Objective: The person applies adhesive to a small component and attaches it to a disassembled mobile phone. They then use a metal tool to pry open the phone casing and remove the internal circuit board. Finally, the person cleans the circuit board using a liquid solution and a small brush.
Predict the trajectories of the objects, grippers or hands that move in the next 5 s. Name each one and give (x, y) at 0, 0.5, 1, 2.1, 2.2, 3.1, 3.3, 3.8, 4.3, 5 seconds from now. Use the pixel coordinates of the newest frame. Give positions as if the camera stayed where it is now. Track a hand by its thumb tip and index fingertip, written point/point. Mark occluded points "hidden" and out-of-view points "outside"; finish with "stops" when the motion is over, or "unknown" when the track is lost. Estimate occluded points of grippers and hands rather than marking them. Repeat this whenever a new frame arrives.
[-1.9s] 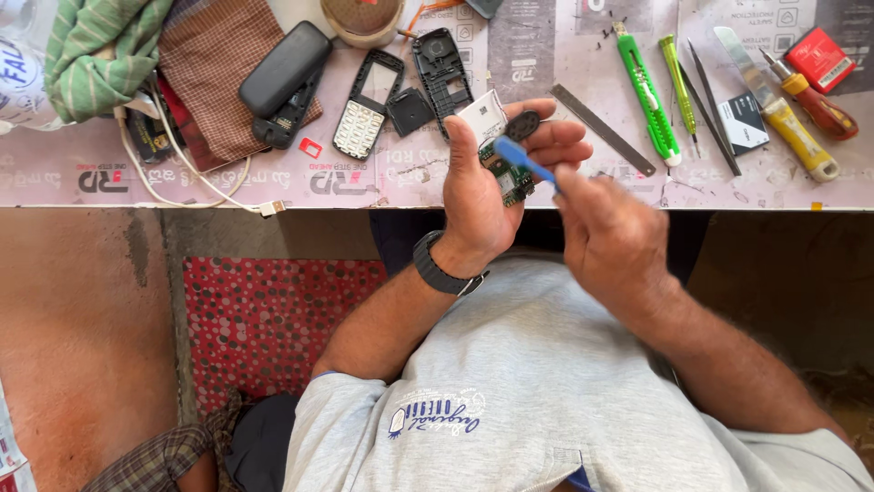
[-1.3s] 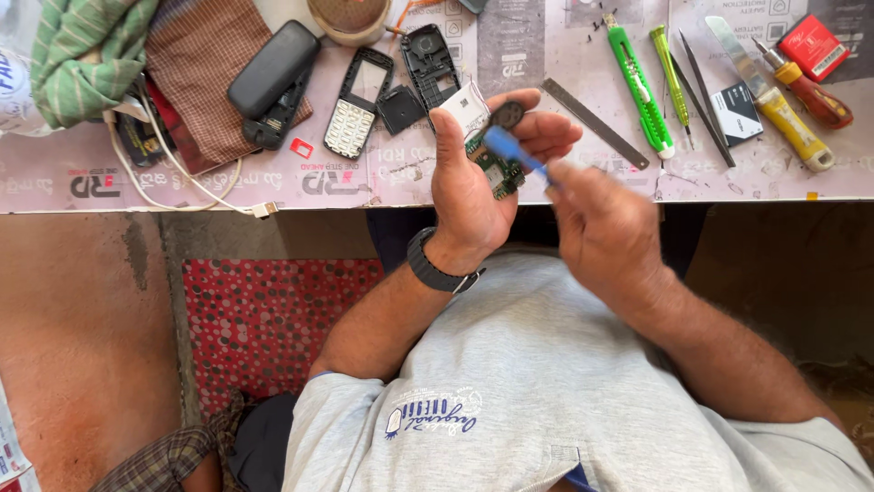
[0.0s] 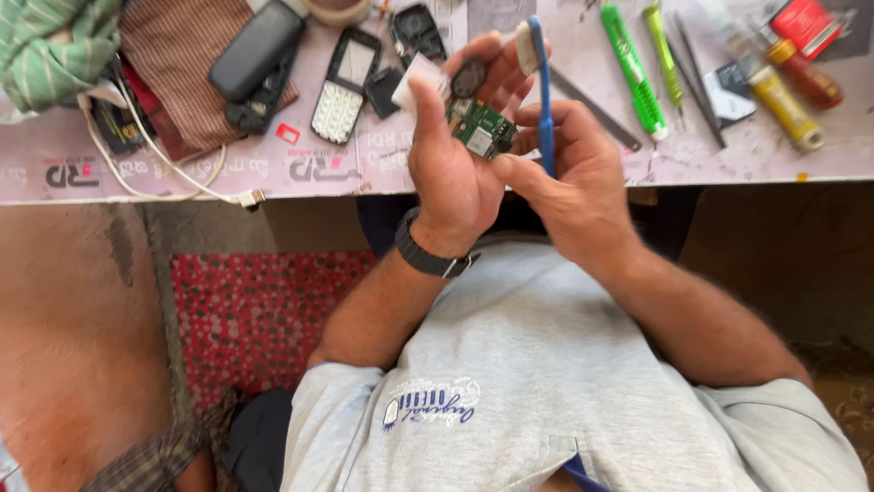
phone circuit board with screen: (467, 118) (479, 129) (555, 120) (499, 165) (498, 167) (497, 176) (482, 180) (472, 185) (498, 172) (509, 158)
blue toothbrush: (545, 107) (553, 85) (554, 100) (588, 187) (592, 186) (586, 187) (571, 199) (528, 194) (551, 189) (575, 163)
left hand: (409, 88)/(491, 56) (469, 157)/(501, 49) (469, 176)/(463, 85) (534, 166)/(517, 136) (529, 161)/(517, 134) (526, 167)/(505, 138) (509, 169)/(486, 146) (497, 175)/(478, 157) (517, 160)/(504, 141) (527, 148)/(517, 130)
right hand: (507, 163)/(524, 121) (510, 147)/(523, 114) (592, 125)/(567, 86) (612, 204)/(598, 171) (616, 197)/(597, 174) (611, 195)/(594, 177) (593, 205)/(576, 189) (553, 206)/(528, 193) (580, 195)/(562, 178) (591, 186)/(582, 162)

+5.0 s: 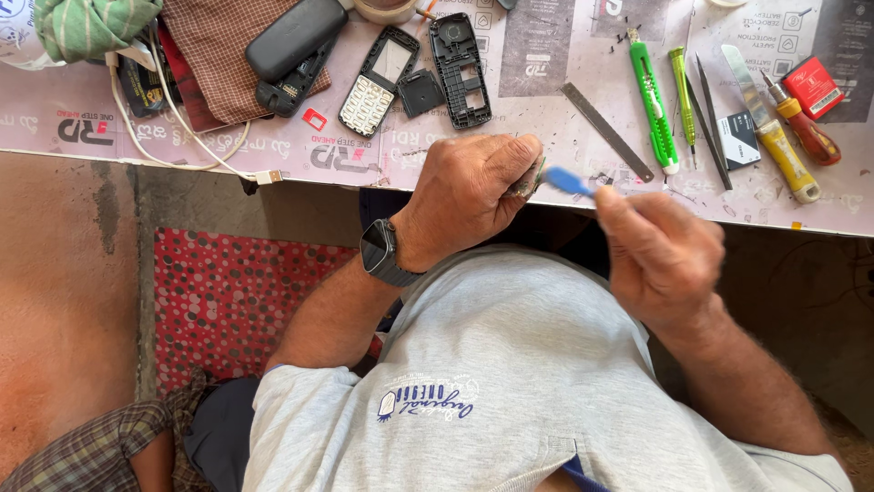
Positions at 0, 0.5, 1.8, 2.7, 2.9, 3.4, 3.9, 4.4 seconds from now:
phone circuit board with screen: (527, 179) (533, 175) (540, 174) stops
blue toothbrush: (587, 191) (579, 200) (595, 192) (618, 196) (597, 198) (594, 194) (621, 184) (592, 182)
left hand: (545, 172)/(539, 154) (555, 172)/(547, 148) (566, 167)/(554, 146) (574, 166)/(560, 143) (574, 166)/(565, 139) (577, 165)/(564, 142) (576, 160)/(565, 139) (581, 165)/(568, 134)
right hand: (598, 215)/(595, 192) (596, 213)/(591, 191) (602, 213)/(602, 193) (619, 208)/(621, 189) (608, 207)/(607, 189) (606, 207)/(608, 186) (615, 207)/(624, 181) (586, 207)/(602, 180)

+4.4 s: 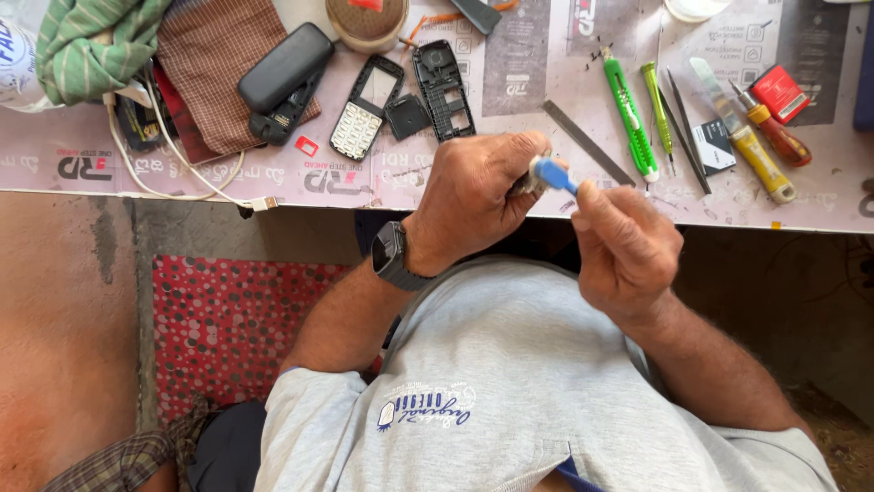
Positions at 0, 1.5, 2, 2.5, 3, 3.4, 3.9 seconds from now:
phone circuit board with screen: (527, 179) (536, 177) (527, 177) (536, 177) (556, 189) (566, 162) (551, 121)
blue toothbrush: (572, 189) (587, 188) (573, 191) (594, 189) (629, 164) (613, 118) (646, 88)
left hand: (561, 173)/(546, 145) (563, 171)/(552, 146) (566, 164)/(548, 147) (565, 171)/(547, 158) (575, 183)/(570, 143) (575, 176)/(557, 100) (483, 161)/(554, 152)
right hand: (569, 213)/(580, 186) (589, 204)/(598, 181) (581, 205)/(586, 185) (606, 202)/(611, 180) (600, 213)/(619, 134) (579, 170)/(578, 122) (591, 143)/(603, 113)

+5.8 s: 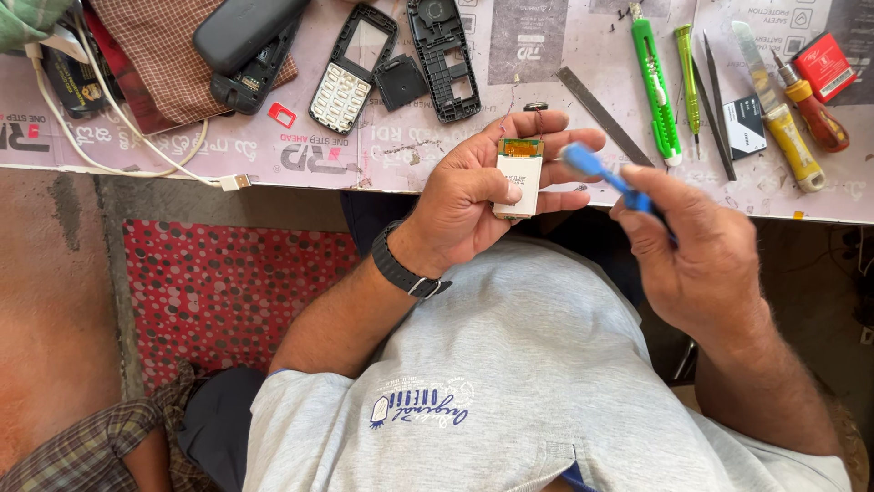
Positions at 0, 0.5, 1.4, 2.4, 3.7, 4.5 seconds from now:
phone circuit board with screen: (518, 178) (518, 181) (521, 185) (493, 166) (503, 180) (500, 179)
blue toothbrush: (625, 190) (663, 167) (631, 169) (870, 105) hidden hidden
green utility knife: (655, 89) (655, 89) (655, 89) (655, 89) (706, 226) (691, 130)
left hand: (518, 193)/(562, 116) (514, 197)/(564, 123) (529, 192)/(565, 126) (503, 168)/(539, 119) (506, 187)/(554, 140) (481, 121)/(555, 140)
right hand: (627, 210)/(636, 174) (656, 192)/(659, 167) (634, 192)/(640, 169) (715, 108)/(728, 91) (676, 226)/(663, 196) (673, 120)/(677, 104)

